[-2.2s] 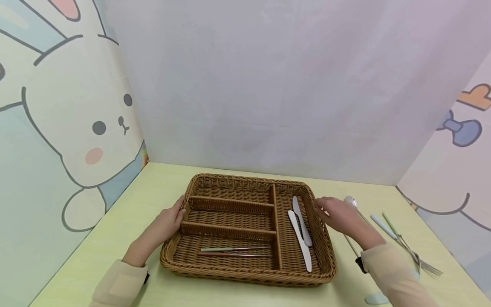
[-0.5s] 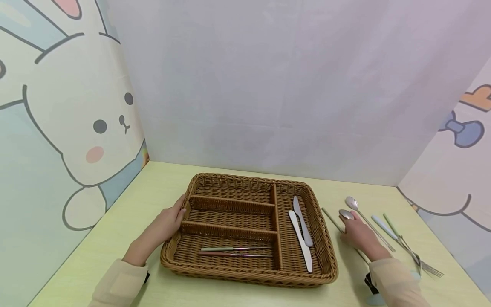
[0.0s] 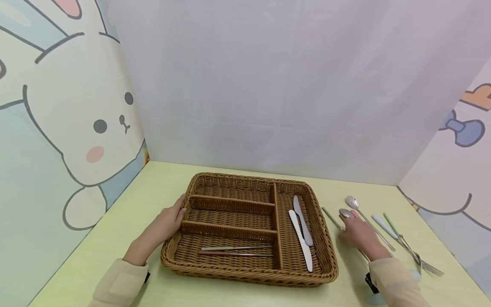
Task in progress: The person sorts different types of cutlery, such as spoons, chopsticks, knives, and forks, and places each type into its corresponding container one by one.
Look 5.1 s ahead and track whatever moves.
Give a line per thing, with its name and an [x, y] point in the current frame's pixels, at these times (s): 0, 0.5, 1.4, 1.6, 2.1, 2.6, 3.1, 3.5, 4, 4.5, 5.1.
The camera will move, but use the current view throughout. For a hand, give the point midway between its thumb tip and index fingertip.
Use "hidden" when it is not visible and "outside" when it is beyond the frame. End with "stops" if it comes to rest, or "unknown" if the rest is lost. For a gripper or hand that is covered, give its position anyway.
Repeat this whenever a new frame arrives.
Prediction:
green-handled metal chopstick: [347, 235] [347, 233] [343, 215] [338, 213] [321, 209] [301, 210] [276, 219] [259, 230] [249, 243] [242, 248] [242, 259]
right hand: [346, 230] [350, 234] [349, 222] [344, 219] [327, 215] [308, 216] [283, 224] [265, 233] [254, 245] [249, 249] [254, 264]

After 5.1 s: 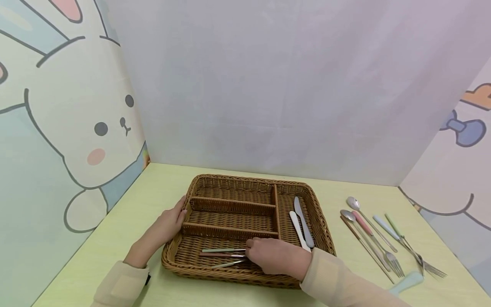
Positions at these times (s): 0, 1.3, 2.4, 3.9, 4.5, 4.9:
brown-handled metal chopstick: [366, 249] [366, 249] [366, 249] [365, 247] [365, 242] [362, 235]
right hand: [255, 265] [287, 224] [354, 231] [362, 230] [366, 243] [363, 237]

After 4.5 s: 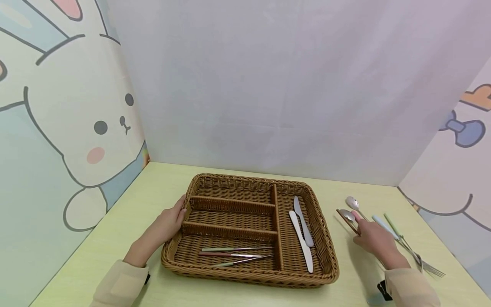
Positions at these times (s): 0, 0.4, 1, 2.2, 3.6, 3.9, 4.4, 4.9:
brown-handled metal chopstick: [364, 241] [361, 235] [348, 219] [287, 213] [241, 251] [238, 252] [239, 258] [236, 259]
right hand: [365, 243] [362, 237] [349, 222] [291, 216] [248, 257] [249, 266] [249, 270] [252, 252]

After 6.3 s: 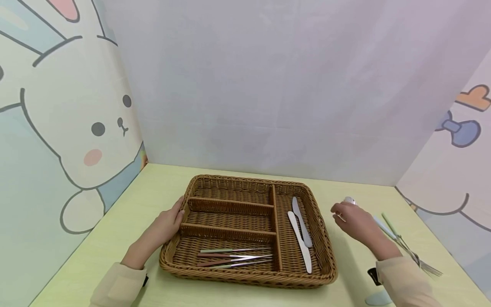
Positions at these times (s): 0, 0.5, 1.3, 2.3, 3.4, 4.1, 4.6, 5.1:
long silver spoon: [363, 239] [363, 239] [363, 238] [362, 235] [349, 218] [321, 207] [301, 202] [276, 205]
right hand: [336, 219] [359, 234] [365, 239] [367, 237] [355, 221] [328, 212] [303, 204] [278, 207]

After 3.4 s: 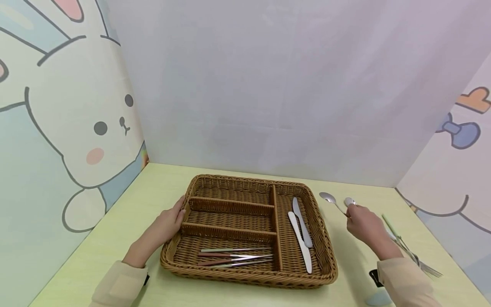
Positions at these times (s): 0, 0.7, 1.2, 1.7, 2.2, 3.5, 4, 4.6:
long silver spoon: [349, 218] [321, 208] [301, 202] [277, 206] [259, 214] [239, 226] stops
right hand: [355, 222] [328, 213] [304, 205] [279, 208] [258, 215] [241, 227] [243, 227] [247, 218]

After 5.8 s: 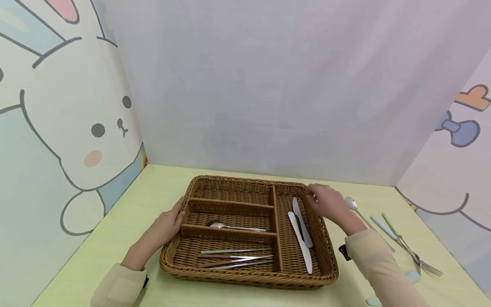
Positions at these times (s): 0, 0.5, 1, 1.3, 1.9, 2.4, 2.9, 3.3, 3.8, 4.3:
pink-handled fork: [374, 242] [374, 242] [374, 242] [374, 242] [374, 241] [374, 241] [373, 238] [370, 233] [363, 225] [352, 218]
right hand: [309, 199] [339, 211] [360, 224] [363, 226] [369, 232] [370, 233] [368, 231] [365, 228] [356, 221] [344, 212]

